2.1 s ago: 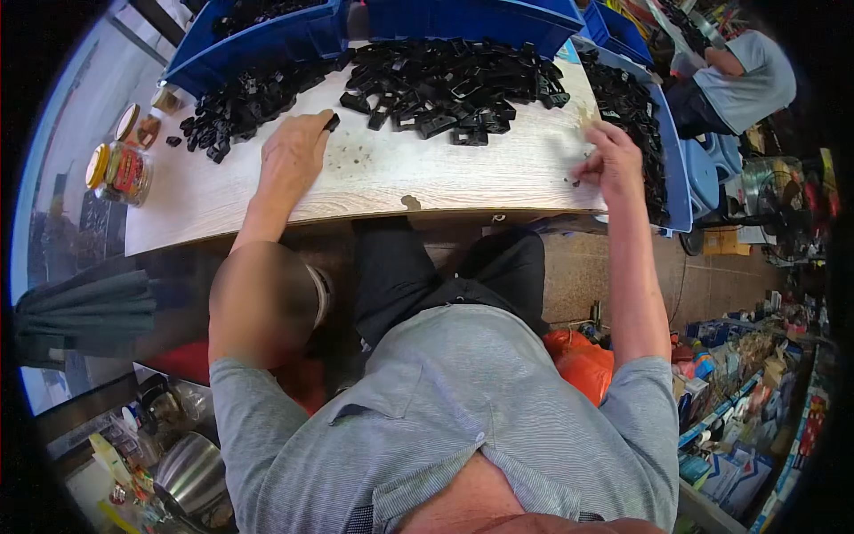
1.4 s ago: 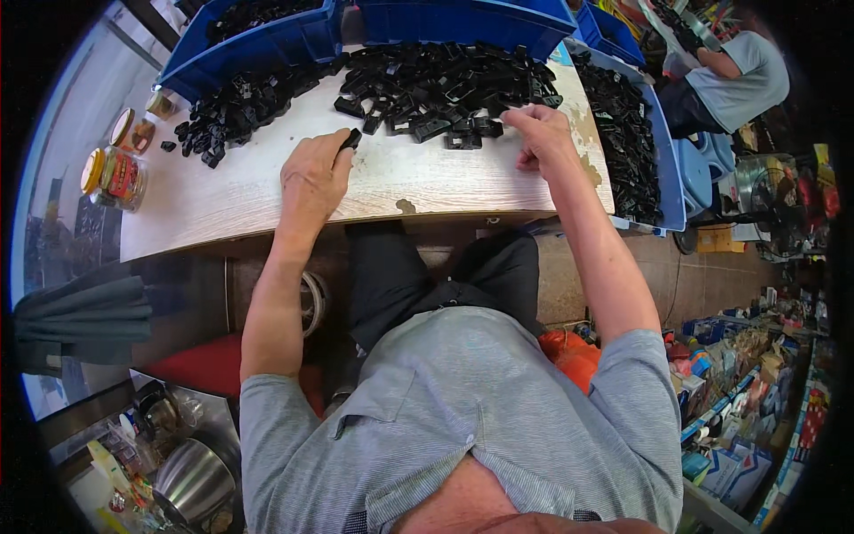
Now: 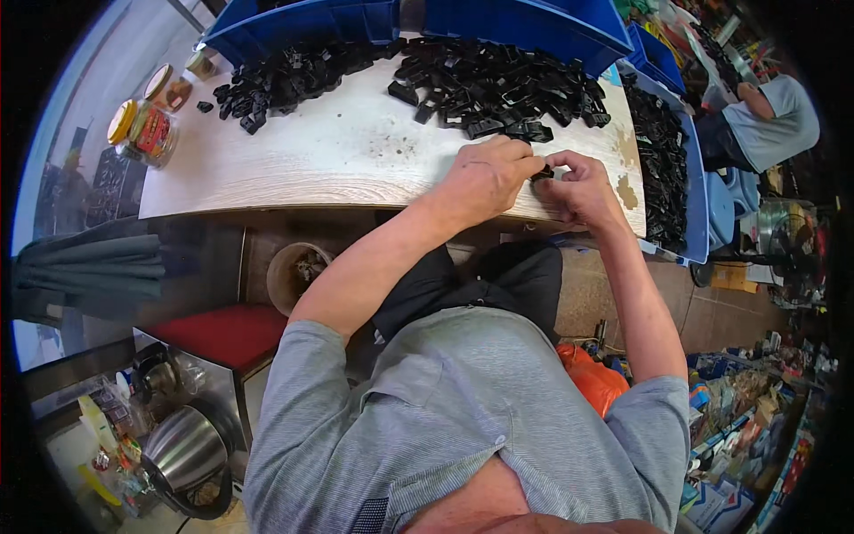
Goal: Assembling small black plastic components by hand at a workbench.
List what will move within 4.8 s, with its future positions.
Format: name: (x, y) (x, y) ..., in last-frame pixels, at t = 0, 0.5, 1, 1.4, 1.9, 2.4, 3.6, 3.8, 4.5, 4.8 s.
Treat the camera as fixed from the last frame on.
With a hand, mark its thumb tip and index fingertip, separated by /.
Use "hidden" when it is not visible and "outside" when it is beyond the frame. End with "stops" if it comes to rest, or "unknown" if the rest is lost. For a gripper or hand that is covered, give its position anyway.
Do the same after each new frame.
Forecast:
small black plastic insert: (542, 171) (538, 172) (534, 174) (533, 169) (596, 143) (639, 135) hidden hidden hidden hidden
black plastic buckle frame: (544, 175) (553, 177) (534, 177) (533, 173) (597, 145) (639, 135) hidden hidden hidden hidden
small black plastic insert: hidden hidden hidden hidden (364, 92) (353, 106) (367, 123) (377, 119) (543, 170) (548, 171)
black plastic buckle frame: hidden hidden hidden hidden hidden hidden (596, 131) (601, 133) (546, 174) (550, 173)
left hand: (521, 173)/(539, 163) (526, 186)/(545, 172) (446, 74)/(454, 66) (395, 44)/(399, 39) (359, 91)/(365, 76) (344, 105)/(354, 94) (357, 129)/(358, 111) (369, 130)/(371, 110) (525, 175)/(541, 164) (526, 174)/(544, 163)
right hand: (538, 184)/(541, 172) (540, 187)/(540, 172) (539, 189)/(542, 176) (537, 186)/(543, 174) (600, 153)/(604, 152) (620, 132)/(627, 120) (592, 140)/(605, 131) (596, 143)/(606, 138) (535, 183)/(540, 170) (538, 181)/(539, 168)

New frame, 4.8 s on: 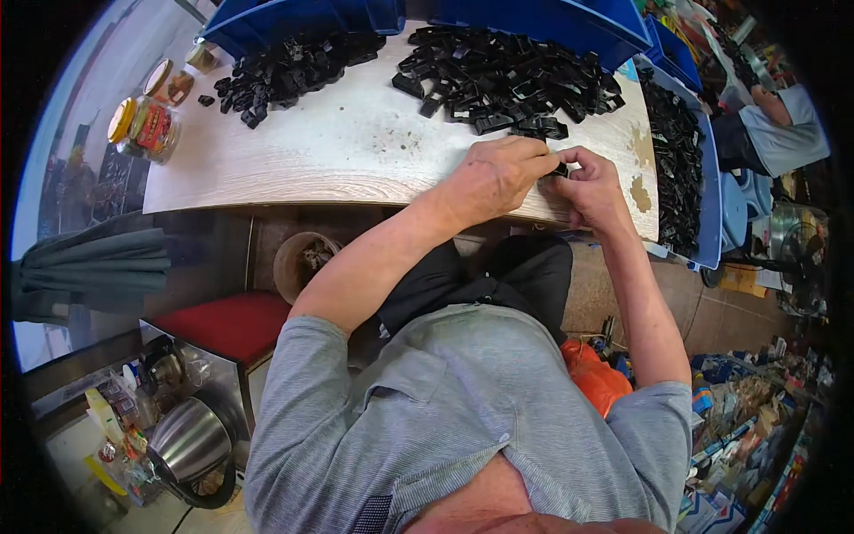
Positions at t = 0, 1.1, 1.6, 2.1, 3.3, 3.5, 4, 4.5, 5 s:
small black plastic insert: hidden hidden hidden hidden hidden (393, 83) (374, 82) (413, 100) (568, 172)
black plastic buckle frame: hidden hidden hidden hidden hidden (608, 110) (608, 123) (616, 122) (568, 173)
left hand: (536, 172)/(555, 161) (533, 188)/(556, 167) (487, 132)/(503, 116) (365, 62)/(373, 54) (380, 77)/(371, 77) (392, 85)/(383, 74) (375, 85)/(369, 73) (407, 115)/(409, 94) (549, 173)/(566, 162)
right hand: (549, 179)/(550, 165) (549, 180)/(548, 168) (547, 178)/(553, 166) (559, 167)/(567, 159) (611, 104)/(614, 118) (616, 109)/(617, 119) (616, 123)/(621, 130) (611, 132)/(618, 134) (561, 185)/(564, 172)

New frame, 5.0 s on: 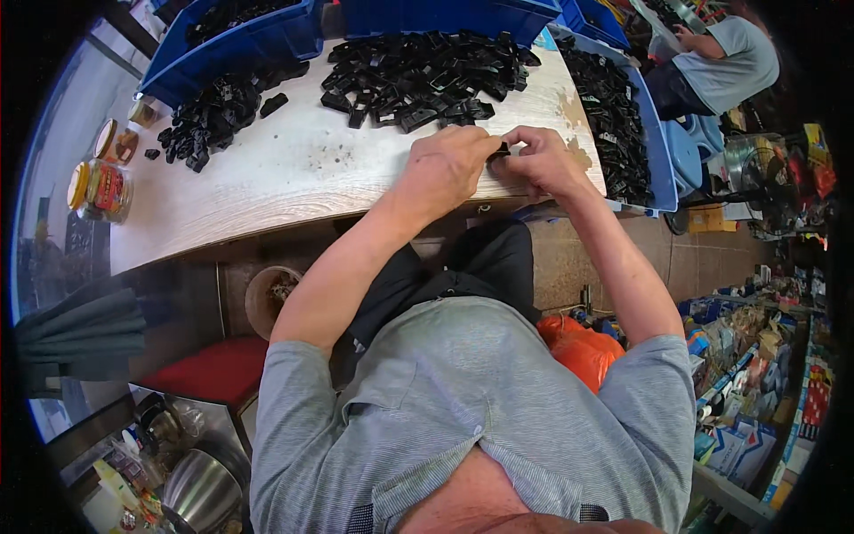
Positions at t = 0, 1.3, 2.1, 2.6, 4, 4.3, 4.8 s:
small black plastic insert: (274, 104) (274, 104) (312, 113) (318, 108) (424, 139) (416, 141) (426, 150)
black plastic buckle frame: hidden hidden (476, 110) (486, 111) (429, 146) (424, 148) (429, 154)
left hand: (481, 155)/(495, 140) (392, 122)/(403, 101) (306, 101)/(306, 89) (311, 118)/(308, 105) (414, 148)/(420, 132) (401, 152)/(410, 136) (411, 160)/(424, 142)
right hand: (496, 164)/(498, 152) (507, 160)/(509, 151) (504, 118)/(508, 99) (489, 122)/(498, 112) (429, 160)/(433, 141) (422, 160)/(428, 140) (425, 165)/(427, 150)

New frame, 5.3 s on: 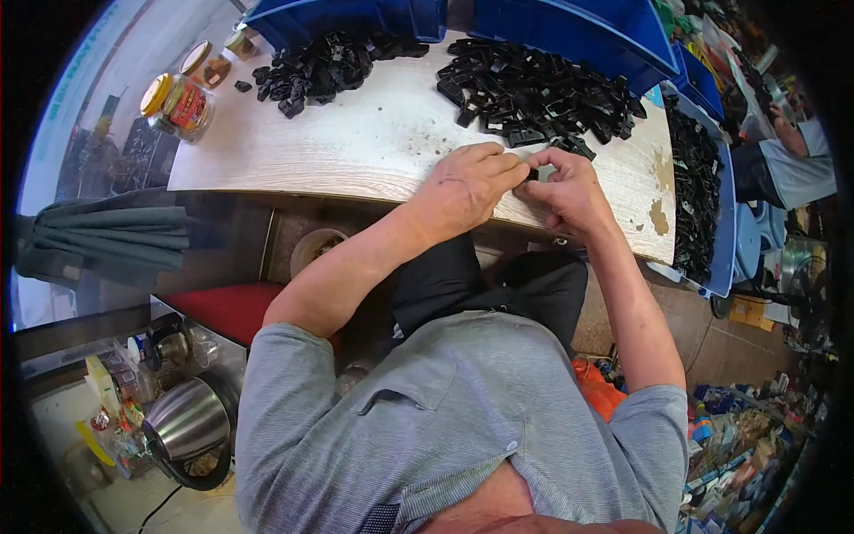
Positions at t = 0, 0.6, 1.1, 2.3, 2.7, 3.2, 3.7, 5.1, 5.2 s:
small black plastic insert: (531, 172) (583, 164) hidden hidden hidden hidden hidden hidden hidden
black plastic buckle frame: (532, 175) (582, 164) hidden hidden hidden hidden hidden hidden hidden
small black plastic insert: hidden hidden (425, 66) (455, 129) (478, 137) (508, 149) (537, 164) hidden hidden
black plastic buckle frame: hidden hidden (562, 152) (549, 167) (528, 159) (526, 162) (537, 167) hidden hidden
left hand: (504, 184)/(524, 170) (411, 61)/(423, 46) (419, 78)/(425, 61) (535, 170)/(532, 161) (480, 141)/(478, 118) (488, 157)/(499, 140) (520, 166)/(538, 155) (393, 78)/(399, 63) (389, 71)/(392, 55)
right hand: (522, 186)/(527, 172) (580, 175)/(588, 169) (604, 170)/(610, 157) (552, 157)/(559, 177) (550, 163)/(558, 152) (532, 178)/(537, 162) (533, 176)/(537, 160) (660, 162)/(664, 158) (629, 158)/(635, 146)

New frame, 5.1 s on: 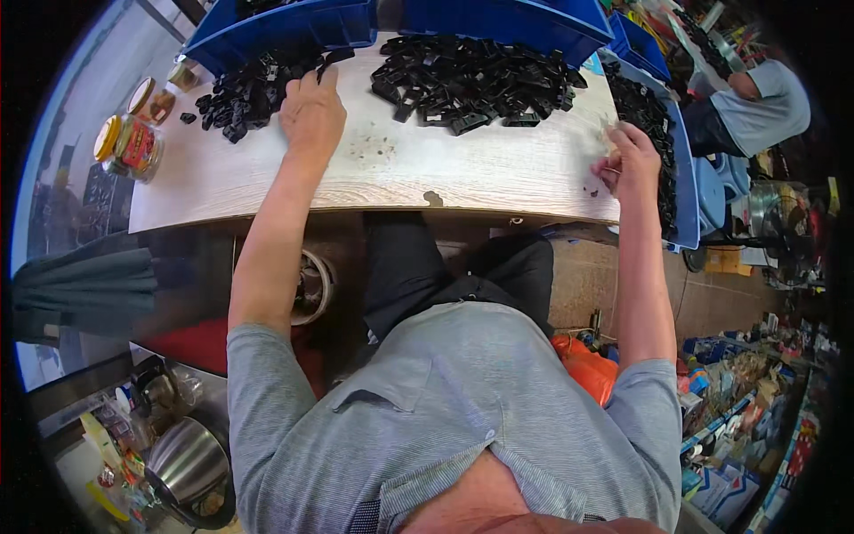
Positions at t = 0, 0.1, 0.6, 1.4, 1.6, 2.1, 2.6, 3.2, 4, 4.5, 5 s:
small black plastic insert: (322, 69) (325, 67) (336, 74) (466, 138) (492, 138) (519, 149) (518, 152) hidden hidden hidden hidden
black plastic buckle frame: (520, 120) (520, 120) (512, 124) (514, 142) (510, 147) (526, 150) (522, 154) hidden hidden hidden hidden
small black plastic insert: (340, 55) (340, 55) (340, 55) (340, 55) (340, 55) (340, 55) (340, 55) (338, 65) (335, 76) (351, 86) (359, 95)
left hand: (329, 88)/(333, 72) (324, 82)/(325, 66) (338, 85)/(332, 78) (456, 146)/(455, 128) (480, 148)/(487, 130) (498, 157)/(517, 145) (482, 158)/(499, 142) (339, 59)/(343, 50) (321, 72)/(336, 59) (346, 90)/(338, 85) (351, 105)/(345, 100)
right hand: (605, 126)/(610, 121) (572, 127)/(578, 115) (523, 129)/(532, 127) (513, 155)/(518, 134) (507, 160)/(512, 142) (510, 163)/(510, 147) (510, 164)/(512, 152) (604, 129)/(607, 129) (549, 118)/(554, 126) (550, 131)/(560, 136) (543, 137)/(554, 135)

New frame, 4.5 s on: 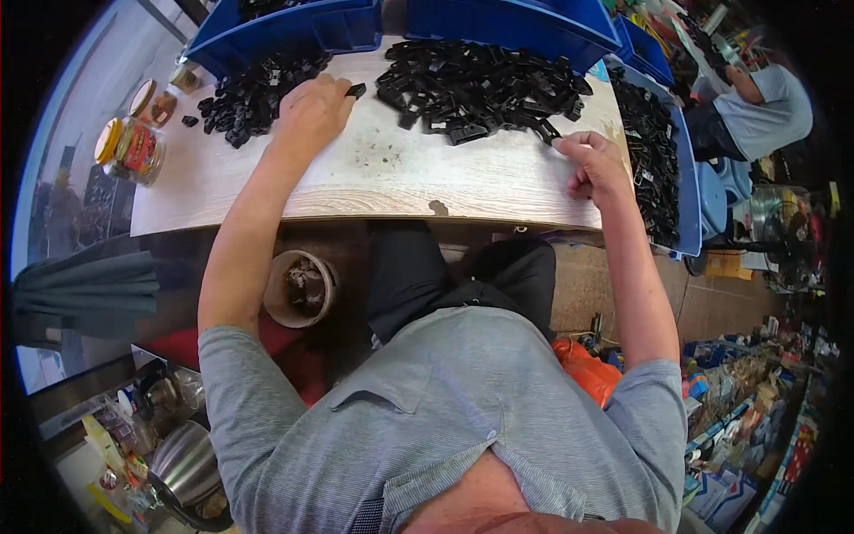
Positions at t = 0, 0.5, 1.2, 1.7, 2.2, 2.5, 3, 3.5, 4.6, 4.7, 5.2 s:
small black plastic insert: (355, 91) (363, 101) (519, 166) (517, 174) (517, 168) (517, 164) (526, 150) (575, 129) hidden hidden hidden
black plastic buckle frame: (547, 131) (551, 134) (524, 170) (523, 174) (526, 170) (520, 164) (531, 147) (578, 128) hidden hidden hidden
left hand: (350, 95)/(342, 89) (355, 110)/(349, 105) (502, 171)/(517, 158) (504, 177)/(524, 164) (499, 184)/(519, 169) (327, 124)/(337, 96) (289, 123)/(292, 109) (304, 129)/(309, 120) (387, 157)/(397, 133) (384, 163)/(396, 140) (385, 166)/(398, 150)
right hand: (555, 139)/(565, 144) (547, 145)/(558, 142) (517, 181)/(522, 171) (515, 182)/(519, 172) (515, 181)/(519, 170) (523, 174)/(528, 167) (535, 156)/(542, 152) (583, 137)/(587, 141) (532, 134)/(540, 133) (532, 138)/(541, 136) (525, 145)/(537, 149)

